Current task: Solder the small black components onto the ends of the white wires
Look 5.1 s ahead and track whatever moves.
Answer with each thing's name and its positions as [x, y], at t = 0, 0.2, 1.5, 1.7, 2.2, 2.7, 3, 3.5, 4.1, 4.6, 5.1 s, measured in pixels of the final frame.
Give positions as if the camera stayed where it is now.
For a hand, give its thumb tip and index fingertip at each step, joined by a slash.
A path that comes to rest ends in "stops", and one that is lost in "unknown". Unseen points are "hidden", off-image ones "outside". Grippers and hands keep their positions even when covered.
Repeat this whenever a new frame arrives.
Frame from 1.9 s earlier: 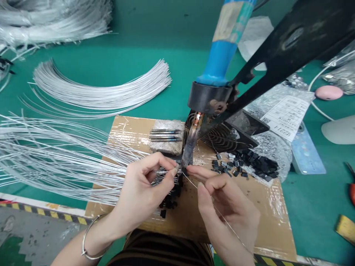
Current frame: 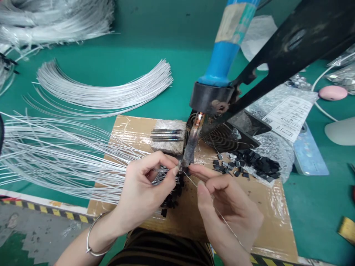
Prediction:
thin silver solder wire: [217, 211] [216, 210] [214, 211] [214, 211] [212, 214] [211, 215] [212, 214] [211, 215] stops
right hand: [197, 186]/[200, 200] [196, 186]/[200, 200] [194, 188]/[198, 201] [195, 186]/[198, 200] [193, 188]/[195, 199] [192, 187]/[194, 197] [193, 186]/[196, 199] [193, 186]/[194, 197] [192, 186]/[193, 197] stops

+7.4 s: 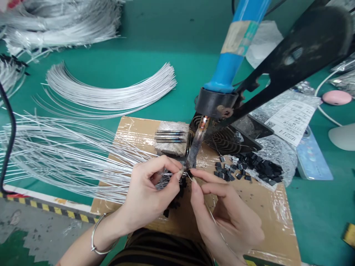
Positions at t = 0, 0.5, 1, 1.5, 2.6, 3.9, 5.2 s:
thin silver solder wire: [210, 211] [210, 210] [210, 211] [211, 210] [211, 211] [270, 194] [282, 202]
small bunch of white wires: [166, 174] [167, 174] [166, 174] [167, 173] [167, 173] [159, 172] hidden
small black component: [185, 173] [185, 172] [185, 172] [186, 172] [185, 172] [177, 171] hidden
left hand: [180, 174]/[182, 181] [180, 174]/[181, 181] [180, 175]/[181, 182] [181, 173]/[182, 181] [181, 174]/[181, 181] [173, 173]/[172, 180] [140, 110]/[138, 110]
right hand: [194, 184]/[194, 193] [195, 185]/[195, 192] [193, 184]/[194, 192] [194, 183]/[195, 191] [194, 183]/[193, 192] [305, 198]/[255, 182] [297, 200]/[274, 201]

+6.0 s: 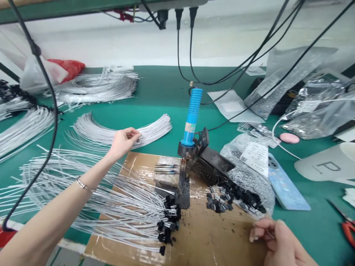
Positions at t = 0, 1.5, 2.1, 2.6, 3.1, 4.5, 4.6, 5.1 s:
thin silver solder wire: [270, 233] [207, 244] [208, 240] [204, 245] [215, 224] [199, 233] [198, 233] [197, 231]
small bunch of white wires: [136, 137] [155, 220] [154, 215] [168, 224] [160, 212] [160, 215] stops
left hand: [143, 134]/[142, 131] [148, 213]/[142, 226] [111, 177]/[110, 178] [171, 225]/[178, 232] [170, 213]/[169, 224] stops
right hand: [273, 224]/[258, 227] [178, 229]/[182, 248] [185, 228]/[187, 248] [180, 229]/[180, 242] [228, 219]/[199, 223] [182, 219]/[176, 215] [179, 220]/[174, 214] [177, 218]/[174, 216]

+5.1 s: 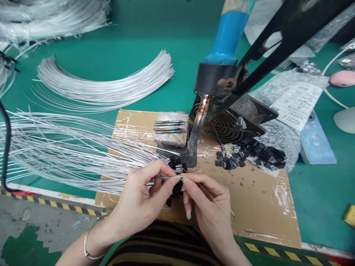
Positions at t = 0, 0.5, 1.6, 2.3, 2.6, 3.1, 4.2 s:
right hand: [184, 182]/[181, 180] [185, 184]/[180, 187] [190, 178]/[183, 188] [186, 181]/[183, 179] [186, 181]/[183, 179] [188, 182]/[184, 182] [191, 182]/[185, 186]

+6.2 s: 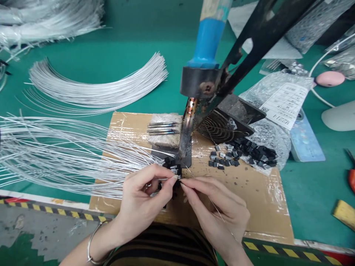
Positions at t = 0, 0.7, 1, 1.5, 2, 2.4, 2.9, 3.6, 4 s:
thin silver solder wire: [214, 205] [221, 192] [220, 193] [214, 194] [214, 194] [214, 204] [214, 197] stops
small black component: [180, 181] [194, 182] [190, 179] [181, 181] [183, 180] [179, 168] [178, 161] stops
left hand: [171, 179]/[175, 184] [171, 178]/[174, 186] [173, 176]/[175, 182] [177, 182]/[176, 191] [178, 180]/[177, 189] [175, 169]/[174, 177] [174, 163]/[173, 171] [174, 162]/[174, 168] [174, 161]/[174, 167]
right hand: [184, 187]/[179, 185] [195, 180]/[194, 175] [191, 178]/[191, 175] [184, 180]/[183, 178] [192, 179]/[184, 175] [202, 180]/[196, 169] [196, 177]/[200, 188] [194, 177]/[201, 191] [193, 177]/[200, 189]

